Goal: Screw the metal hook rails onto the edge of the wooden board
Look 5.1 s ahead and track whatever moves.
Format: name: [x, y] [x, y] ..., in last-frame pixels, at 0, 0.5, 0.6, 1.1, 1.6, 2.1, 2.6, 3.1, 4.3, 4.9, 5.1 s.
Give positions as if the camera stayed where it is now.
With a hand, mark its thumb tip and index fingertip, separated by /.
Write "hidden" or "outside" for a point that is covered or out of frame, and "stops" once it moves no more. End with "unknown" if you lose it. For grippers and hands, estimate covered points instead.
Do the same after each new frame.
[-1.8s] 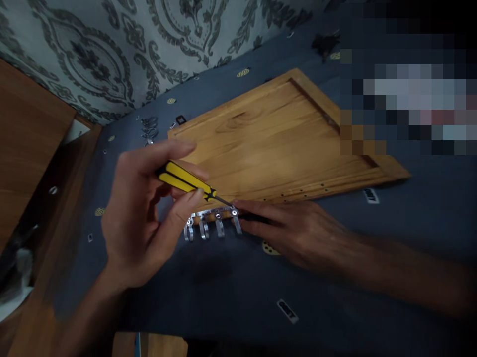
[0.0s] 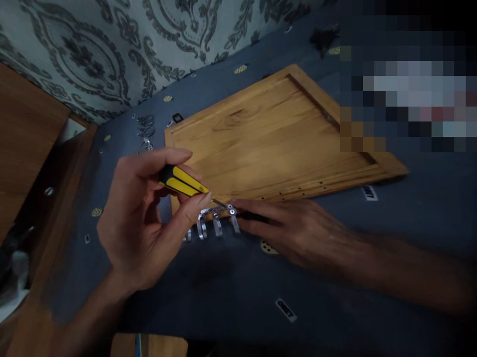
yellow and black screwdriver: [191, 184] [196, 186] [196, 186] [200, 185] [183, 182] [195, 184] [202, 188] [204, 196] [198, 187] [205, 190] [208, 189]
left hand: [202, 193]/[194, 147] [206, 194]/[201, 153] [209, 195]/[205, 153] [207, 195]/[214, 148] [198, 190]/[188, 148] [206, 196]/[199, 146] [209, 200]/[215, 152] [219, 199]/[220, 165] [203, 196]/[202, 151] [209, 200]/[226, 148] [213, 199]/[242, 149]

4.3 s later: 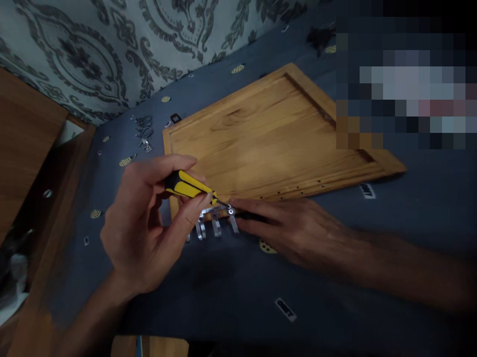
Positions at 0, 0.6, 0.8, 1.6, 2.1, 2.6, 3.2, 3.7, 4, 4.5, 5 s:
yellow and black screwdriver: [195, 187] [202, 190] [205, 190] [203, 193] [193, 192] [197, 189] [198, 192] [202, 194] [203, 200] [206, 194] [208, 196]
left hand: [201, 196]/[198, 151] [207, 200]/[222, 148] [211, 199]/[237, 148] [201, 199]/[219, 150] [194, 196]/[205, 148] [198, 197]/[204, 154] [198, 199]/[203, 157] [202, 199]/[220, 160] [213, 198]/[236, 165] [205, 197]/[233, 151] [217, 202]/[243, 146]

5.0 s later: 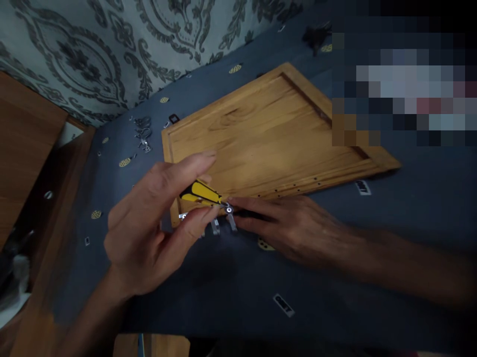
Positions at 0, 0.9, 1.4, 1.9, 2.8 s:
yellow and black screwdriver: [203, 193] [182, 192] [194, 188] stops
left hand: [214, 200]/[236, 144] [191, 200]/[183, 139] [194, 196]/[197, 147] unknown

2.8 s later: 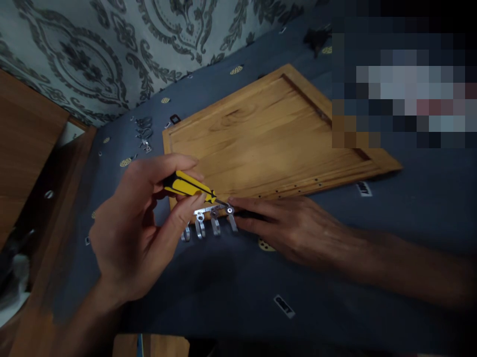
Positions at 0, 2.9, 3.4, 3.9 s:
left hand: [197, 195]/[203, 151] [195, 188]/[188, 171] unknown

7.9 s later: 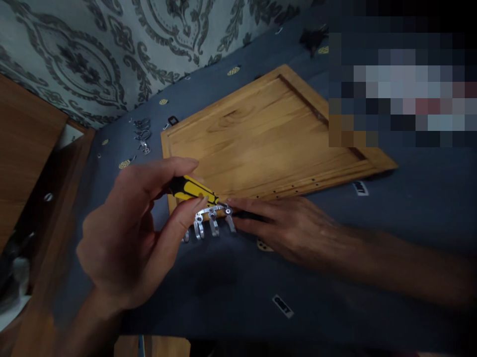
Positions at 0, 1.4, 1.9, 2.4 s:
yellow and black screwdriver: [197, 190] [177, 186] [192, 192] [195, 194]
left hand: [198, 198]/[195, 167] [169, 193]/[161, 151] [189, 200]/[188, 160] [190, 201]/[190, 169]

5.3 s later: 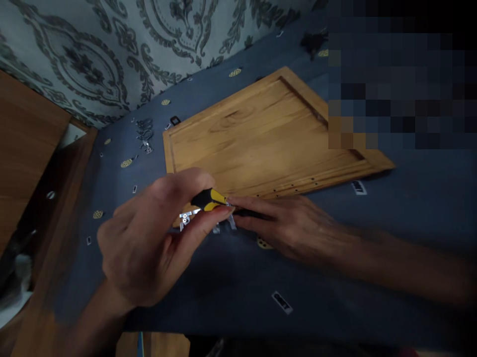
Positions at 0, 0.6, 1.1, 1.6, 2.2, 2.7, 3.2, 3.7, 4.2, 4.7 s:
yellow and black screwdriver: [210, 199] [203, 182] [194, 185] [196, 187] [209, 187] [208, 184] [172, 178] [184, 185] [186, 184] [174, 185]
left hand: [220, 201]/[210, 194] [205, 186]/[205, 160] [193, 186]/[183, 163] [199, 184]/[189, 169] [215, 185]/[223, 179] [217, 180]/[216, 174] [160, 177]/[148, 148] [192, 187]/[179, 162] [190, 185]/[189, 167] [185, 187]/[172, 166]

